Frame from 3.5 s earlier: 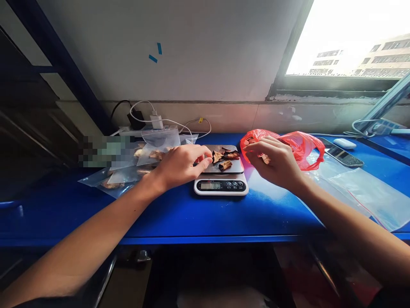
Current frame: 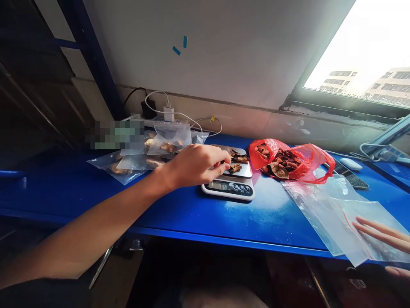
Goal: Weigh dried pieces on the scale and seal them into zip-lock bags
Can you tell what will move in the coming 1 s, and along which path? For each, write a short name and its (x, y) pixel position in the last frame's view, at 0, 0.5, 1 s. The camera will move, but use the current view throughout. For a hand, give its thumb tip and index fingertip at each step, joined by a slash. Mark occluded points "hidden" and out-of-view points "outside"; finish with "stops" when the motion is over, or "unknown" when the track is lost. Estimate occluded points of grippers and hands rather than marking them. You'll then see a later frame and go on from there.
left hand: (226, 165)/(229, 165) (226, 162)/(226, 160) (198, 112)/(212, 104)

